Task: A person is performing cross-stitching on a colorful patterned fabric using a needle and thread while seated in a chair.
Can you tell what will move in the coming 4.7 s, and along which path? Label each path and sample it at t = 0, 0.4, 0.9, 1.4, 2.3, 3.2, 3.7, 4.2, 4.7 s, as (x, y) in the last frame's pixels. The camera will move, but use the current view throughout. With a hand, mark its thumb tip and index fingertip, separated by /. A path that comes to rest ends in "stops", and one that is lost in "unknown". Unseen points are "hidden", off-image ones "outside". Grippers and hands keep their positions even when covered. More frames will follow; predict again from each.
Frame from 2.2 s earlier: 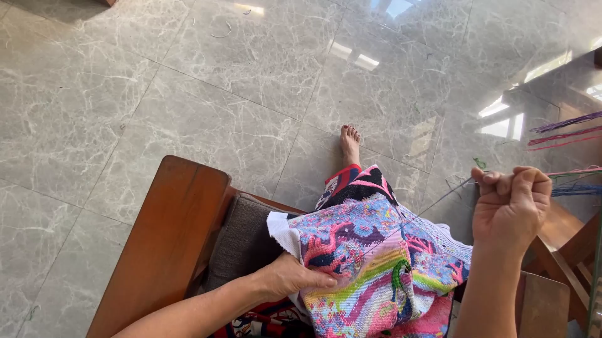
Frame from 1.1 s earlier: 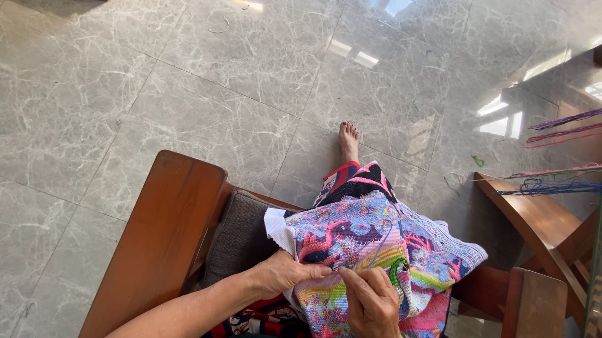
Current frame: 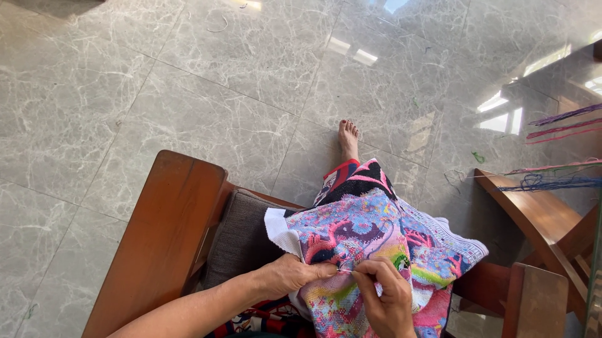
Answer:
colorful cross-stitch fabric: (374, 258) (370, 265) (370, 269) (372, 268) (372, 261) (369, 262) (368, 267) (368, 262) (374, 258)
needle with dark thread: (348, 271) (334, 274) (355, 292) (378, 311) (337, 276) (340, 277) (324, 269) (471, 154) (356, 234)
left hand: (339, 268)/(346, 258) (337, 281)/(346, 254) (332, 283)/(341, 257) (334, 285)/(343, 262) (333, 275)/(341, 252) (336, 275)/(343, 254) (332, 275)/(336, 258) (325, 272)/(340, 247) (335, 261)/(335, 248)
right hand: (355, 272)/(355, 274) (342, 278)/(336, 272) unknown

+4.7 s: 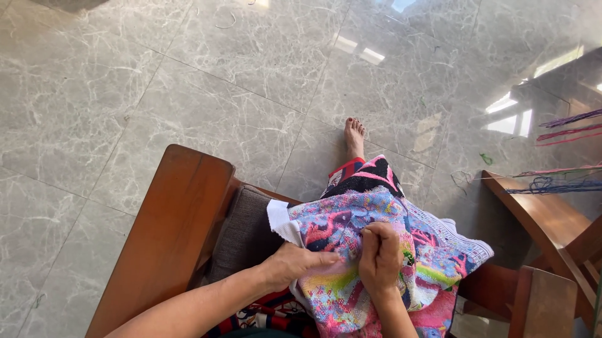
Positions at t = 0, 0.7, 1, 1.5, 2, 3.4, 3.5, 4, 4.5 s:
needle with dark thread: (362, 233) (342, 267) (341, 267) (340, 266) (352, 272) (343, 268) (344, 268) (343, 269) (352, 273)
left hand: (341, 259)/(341, 246) (338, 267)/(344, 241) (337, 268)/(344, 243) (340, 267)/(344, 248) (342, 269)/(347, 256) (341, 263)/(349, 247) (342, 264)/(347, 255) (341, 268)/(347, 260) (344, 270)/(351, 254)
right hand: (369, 233)/(369, 229) (349, 275)/(348, 264) (349, 274)/(346, 264) (348, 272)/(343, 264) (360, 281)/(361, 272) (349, 273)/(346, 268) (349, 275)/(345, 269) (350, 273)/(346, 270) (359, 275)/(358, 276)

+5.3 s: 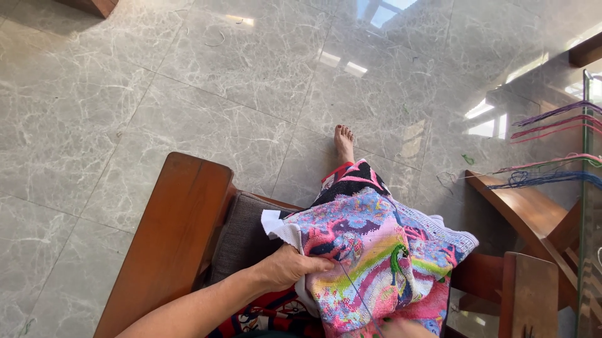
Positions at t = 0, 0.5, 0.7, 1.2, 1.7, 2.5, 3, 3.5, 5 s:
colorful cross-stitch fabric: (370, 256) (372, 256) (373, 256) (371, 253) (373, 255) (379, 269) (382, 270) (380, 267) (375, 255)
needle with dark thread: (349, 266) (349, 268) (349, 269) (343, 264) (343, 265) (357, 286) (363, 292) (359, 288) (341, 264)
left hand: (337, 268)/(344, 249) (339, 269)/(347, 247) (342, 272)/(344, 256) (338, 270)/(341, 257) (342, 271)/(345, 255) (351, 278)/(354, 282) (357, 288)/(359, 290) (353, 289)/(357, 290) (335, 272)/(342, 259)
right hand: (377, 328)/outside (411, 336)/(410, 333) (358, 278)/(357, 267) (349, 270)/(347, 259) (354, 268)/(349, 262) (360, 291)/(361, 289) (362, 301)/(367, 296) (361, 295)/(362, 292) (345, 265)/(345, 241)

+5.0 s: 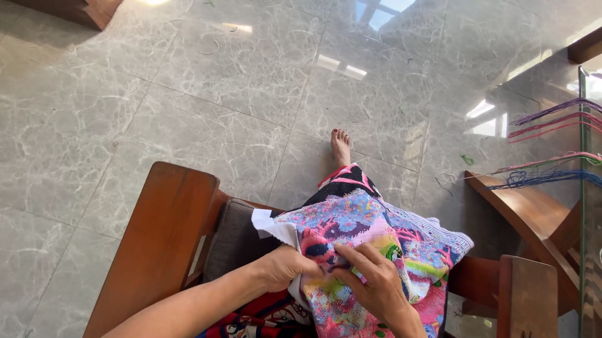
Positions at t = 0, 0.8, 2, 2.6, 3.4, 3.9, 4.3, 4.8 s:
colorful cross-stitch fabric: (367, 258) (362, 248) (377, 241) (372, 238) stops
needle with dark thread: (331, 268) (358, 222) (350, 250) (337, 247) (338, 248) stops
left hand: (326, 276)/(333, 263) (331, 271)/(344, 253) (339, 247)/(343, 229) (334, 245)/(336, 224) (334, 245)/(340, 236) (335, 253)/(339, 250) (338, 241)/(343, 226) (336, 251)/(343, 245)
right hand: (336, 269)/(336, 244) (370, 212)/(367, 219) (360, 253)/(355, 253) (347, 253)/(342, 241) (346, 250)/(341, 248) (346, 252)/(344, 252) stops

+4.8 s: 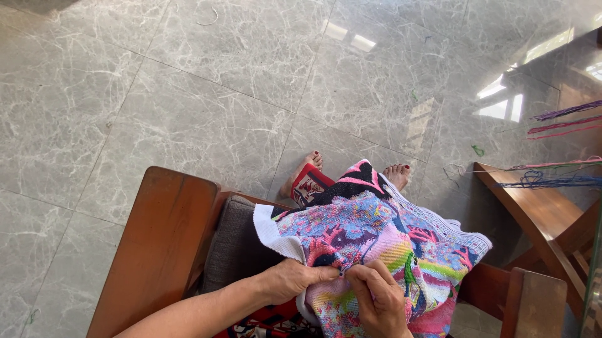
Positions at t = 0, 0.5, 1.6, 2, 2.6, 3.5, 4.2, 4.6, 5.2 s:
needle with dark thread: (343, 273) (349, 273) (355, 280) (358, 282) (343, 277) (343, 274) (331, 268) (397, 213) (349, 262)
left hand: (341, 271)/(347, 263) (339, 268)/(346, 267) (338, 282)/(347, 267) (339, 279)/(347, 260) (339, 276)/(344, 259) (339, 271)/(346, 263) (332, 274)/(342, 267) (335, 264)/(347, 248) (338, 263)/(346, 255)
right hand: (350, 276)/(349, 274) (356, 277)/(357, 276) outside/(501, 335) (369, 290)/(367, 281) (348, 282)/(349, 271) (351, 273)/(348, 272) (338, 273)/(334, 264) (445, 202)/(441, 209) (363, 266)/(357, 257)

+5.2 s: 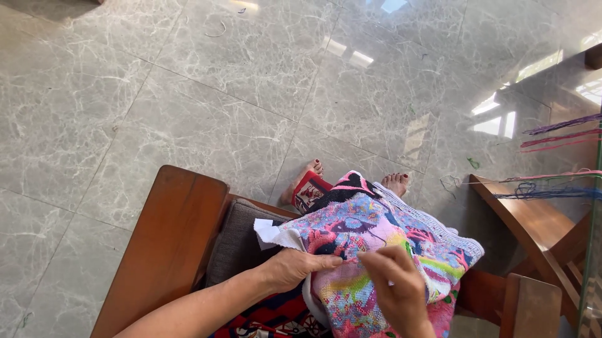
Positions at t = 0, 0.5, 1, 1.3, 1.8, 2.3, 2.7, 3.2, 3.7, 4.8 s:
needle with dark thread: (354, 258) (346, 259) (345, 259) (348, 259) (346, 259) (349, 258) (349, 258) (348, 258) (349, 256) (366, 258)
right hand: (367, 262)/(361, 253) (357, 264)/(352, 256) (360, 261)/(348, 256) (357, 264)/(353, 257) (357, 262)/(350, 256) (355, 262)/(353, 257) (356, 262)/(353, 257) (355, 260)/(352, 259) (355, 259)/(353, 255) (375, 259)/(375, 259)

